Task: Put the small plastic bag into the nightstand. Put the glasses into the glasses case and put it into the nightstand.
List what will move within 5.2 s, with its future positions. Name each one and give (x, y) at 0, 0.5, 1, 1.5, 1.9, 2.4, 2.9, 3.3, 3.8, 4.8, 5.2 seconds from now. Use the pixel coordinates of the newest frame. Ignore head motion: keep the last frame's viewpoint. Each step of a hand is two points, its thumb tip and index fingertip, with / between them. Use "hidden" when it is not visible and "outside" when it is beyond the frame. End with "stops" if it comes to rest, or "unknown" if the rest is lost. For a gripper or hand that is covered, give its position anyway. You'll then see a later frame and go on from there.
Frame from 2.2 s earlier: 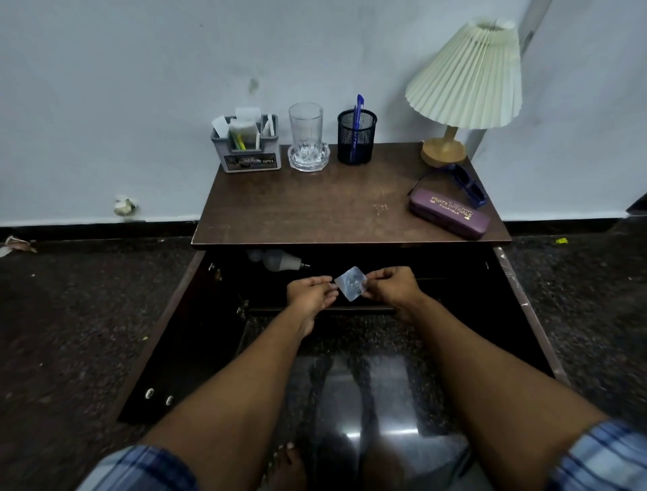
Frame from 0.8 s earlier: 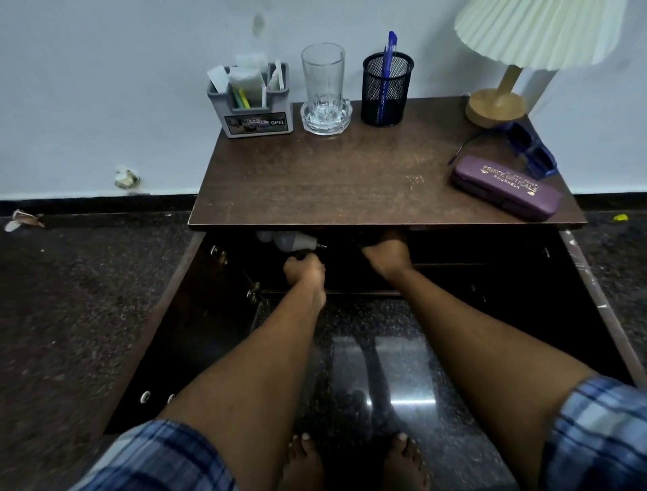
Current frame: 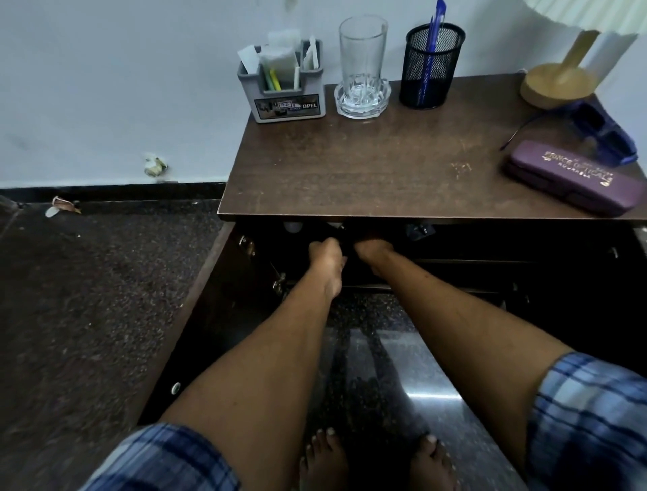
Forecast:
blue-framed sunglasses: (600, 133) (600, 133) (600, 133) (600, 133) (607, 122) (613, 110) (516, 89) (433, 133) (398, 167) (395, 184) (372, 156)
left hand: (334, 247)/(335, 237) (338, 245)/(339, 234) (371, 267)/(382, 255) (515, 206)/(543, 194) (494, 183)/(500, 172) (483, 186)/(498, 180) (408, 181)/(419, 173) (363, 182)/(363, 169) (352, 197)/(346, 180) (382, 180)/(384, 161) (382, 167)/(383, 164)
right hand: (358, 234)/(361, 227) (361, 244)/(359, 244) (400, 249)/(407, 260) (597, 162)/(601, 167) (602, 148)/(611, 140) (635, 135)/(628, 143) (564, 103)/(561, 104) (462, 149)/(464, 147) (434, 184)/(433, 178) (426, 169)/(422, 167) (443, 134)/(430, 145)

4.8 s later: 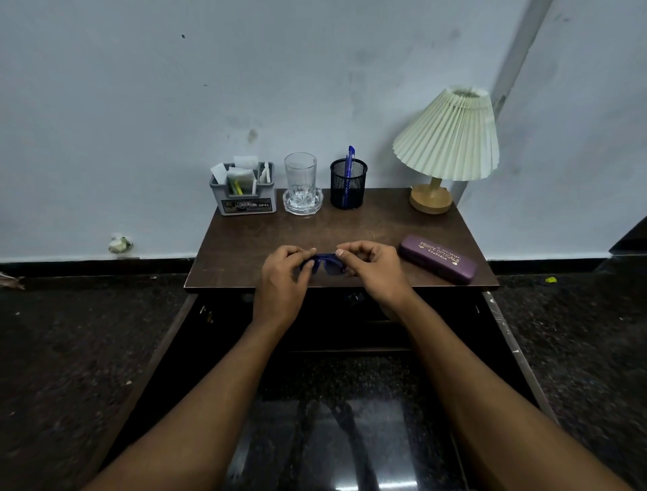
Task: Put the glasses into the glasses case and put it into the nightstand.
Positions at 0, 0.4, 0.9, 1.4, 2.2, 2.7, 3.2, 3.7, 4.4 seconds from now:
blue-framed sunglasses: (326, 263) (308, 243) (320, 249) (312, 261) stops
purple glasses case: (438, 259) (438, 259) (438, 259) (438, 259) (433, 256) (409, 253) (309, 294) stops
left hand: (312, 262)/(313, 249) (312, 253)/(313, 251) (295, 256)/(294, 245) (289, 260)/(286, 260) (411, 271)/(403, 246) (405, 266)/(375, 236) (310, 306)/(284, 281) (315, 309)/(302, 268) (314, 322)/(295, 262)
right hand: (341, 255)/(339, 252) (349, 233)/(342, 239) (348, 250)/(344, 245) (340, 259)/(339, 255) (420, 268)/(432, 241) (398, 265)/(402, 242) (314, 307)/(308, 279) (322, 285)/(323, 267) (313, 260)/(311, 247)

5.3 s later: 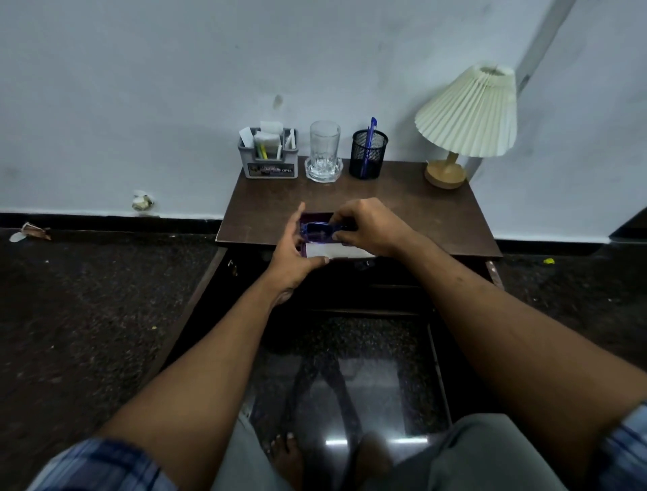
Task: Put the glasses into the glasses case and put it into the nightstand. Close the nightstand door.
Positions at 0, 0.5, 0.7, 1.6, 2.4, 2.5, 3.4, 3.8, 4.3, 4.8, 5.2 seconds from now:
blue-framed sunglasses: (326, 231) (325, 249) (337, 247) hidden hidden hidden hidden hidden hidden hidden hidden
purple glasses case: (334, 241) (331, 237) (341, 241) (345, 248) (372, 264) (381, 276) (406, 266) stops
dark wooden nightstand door: (210, 304) (210, 304) (210, 304) (210, 304) (210, 304) (210, 304) (210, 304) (210, 304) (210, 304) (210, 304) (211, 335)
dark wooden nightstand door: (470, 349) (470, 349) (470, 349) (470, 349) (470, 349) (470, 349) (470, 349) (470, 349) (470, 349) (470, 349) (497, 387)
left hand: (331, 263)/(305, 208) (335, 269)/(318, 218) (334, 265)/(317, 221) (328, 244)/(330, 238) (346, 263)/(343, 263) (357, 275)/(353, 274) (395, 283)/(390, 279) (389, 279)/(387, 279) (383, 279)/(379, 276) (320, 284)/(318, 273) (188, 305)/(176, 304)
right hand: (338, 237)/(333, 229) (339, 257)/(339, 242) (361, 223)/(369, 222) (363, 238)/(366, 235) (395, 247)/(396, 254) (404, 262)/(406, 269) (421, 270)/(424, 275) (417, 271)/(425, 268) (413, 270)/(420, 277) (439, 295)/(436, 298) (480, 335)/(518, 317)

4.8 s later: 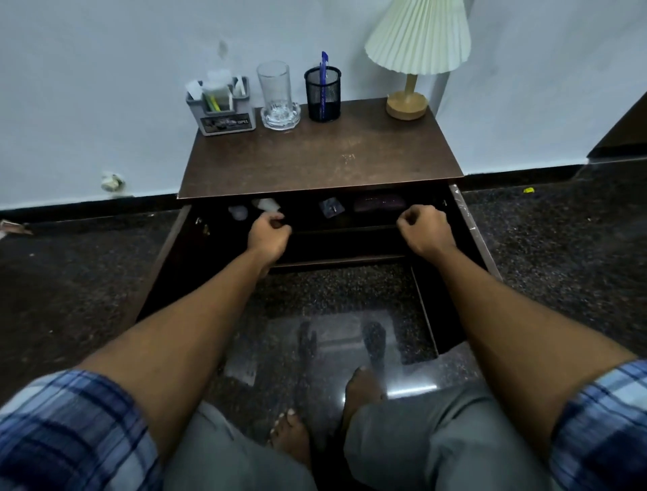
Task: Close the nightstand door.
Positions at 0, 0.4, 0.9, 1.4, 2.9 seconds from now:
dark wooden nightstand door: (182, 258) (191, 290) (206, 288) (242, 280) (257, 235)
dark wooden nightstand door: (450, 278) (455, 287) (449, 284) (411, 286) (390, 220)
left hand: (287, 228)/(284, 219) (155, 259)/(146, 262) (171, 302)/(179, 305) (245, 299)/(243, 306) (311, 213)/(309, 223)
right hand: (402, 221)/(400, 225) (443, 253)/(480, 231) (487, 268)/(485, 286) (414, 291)/(417, 304) (330, 212)/(338, 223)

